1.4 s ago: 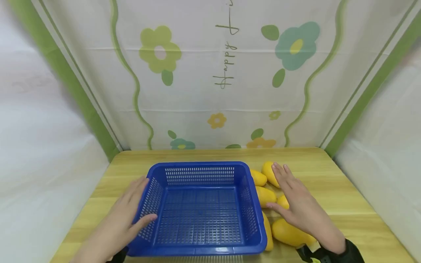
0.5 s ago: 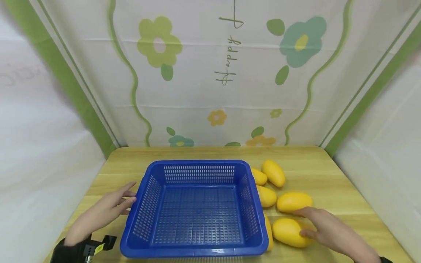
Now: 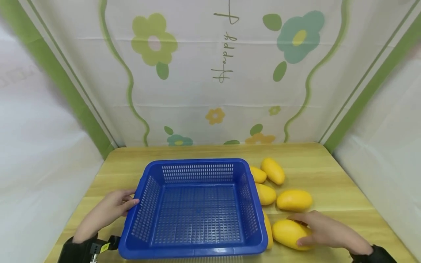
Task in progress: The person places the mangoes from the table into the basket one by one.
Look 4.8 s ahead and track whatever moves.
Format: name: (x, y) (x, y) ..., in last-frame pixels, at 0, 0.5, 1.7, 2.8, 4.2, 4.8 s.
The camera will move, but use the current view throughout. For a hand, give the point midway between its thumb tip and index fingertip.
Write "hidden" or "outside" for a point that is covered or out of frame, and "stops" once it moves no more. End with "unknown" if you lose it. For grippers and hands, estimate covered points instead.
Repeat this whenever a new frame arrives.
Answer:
yellow mango: (293, 234) (294, 235) (295, 224) (281, 216) (271, 209) (263, 207)
right hand: (295, 235) (296, 233) (296, 214) (282, 209) (271, 202) (262, 201)

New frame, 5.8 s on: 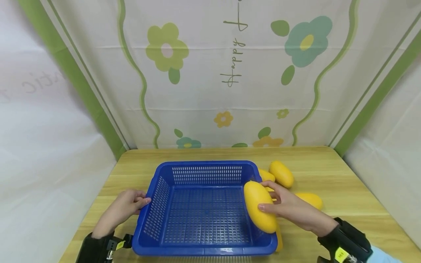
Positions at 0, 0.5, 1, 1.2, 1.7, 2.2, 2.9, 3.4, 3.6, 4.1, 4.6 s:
yellow mango: (260, 207) (254, 208) (249, 209) (246, 210) (243, 213) (242, 215) (243, 220) stops
right hand: (259, 197) (253, 198) (244, 194) (242, 197) (239, 203) (236, 206) (232, 217) (233, 221) (234, 222) (235, 219) (236, 217)

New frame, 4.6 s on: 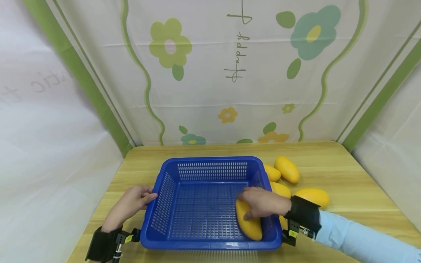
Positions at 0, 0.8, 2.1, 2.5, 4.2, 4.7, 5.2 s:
right hand: (241, 213) (247, 200) (279, 192) (284, 200) (274, 219) (273, 218) unknown

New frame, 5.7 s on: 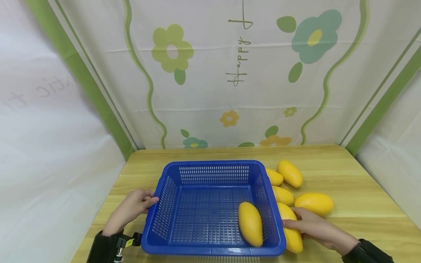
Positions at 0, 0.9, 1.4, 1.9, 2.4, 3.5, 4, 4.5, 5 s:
yellow mango: (290, 228) (294, 222) (294, 219) (296, 217) (294, 215) (287, 206) (277, 206) (269, 207) (263, 208)
right hand: (284, 220) (291, 213) (293, 210) (296, 207) (294, 203) (283, 190) (274, 190) (266, 192) (258, 194)

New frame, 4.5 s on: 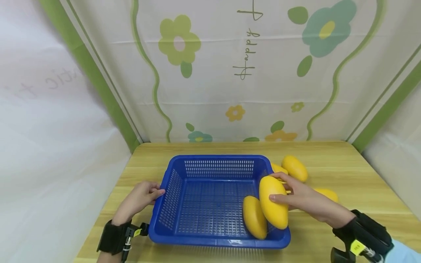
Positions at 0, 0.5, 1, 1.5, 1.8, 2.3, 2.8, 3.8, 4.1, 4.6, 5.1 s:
yellow mango: (274, 202) (267, 203) (262, 203) (257, 203) (253, 203) (249, 203) (245, 203) (238, 202) (235, 205) (233, 210) (234, 213)
right hand: (271, 187) (263, 189) (258, 190) (253, 190) (250, 190) (242, 190) (239, 193) (233, 193) (229, 196) (227, 200) (227, 205)

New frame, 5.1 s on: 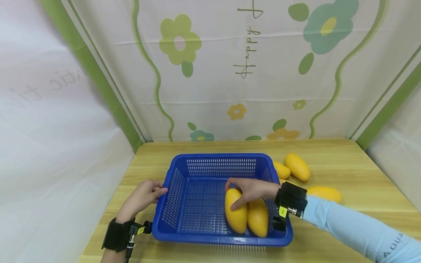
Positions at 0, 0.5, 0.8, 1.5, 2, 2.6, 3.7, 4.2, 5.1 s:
right hand: (229, 203) (228, 206) (227, 206) (234, 201) (245, 193) (260, 189) (296, 182) (309, 182) (316, 191)

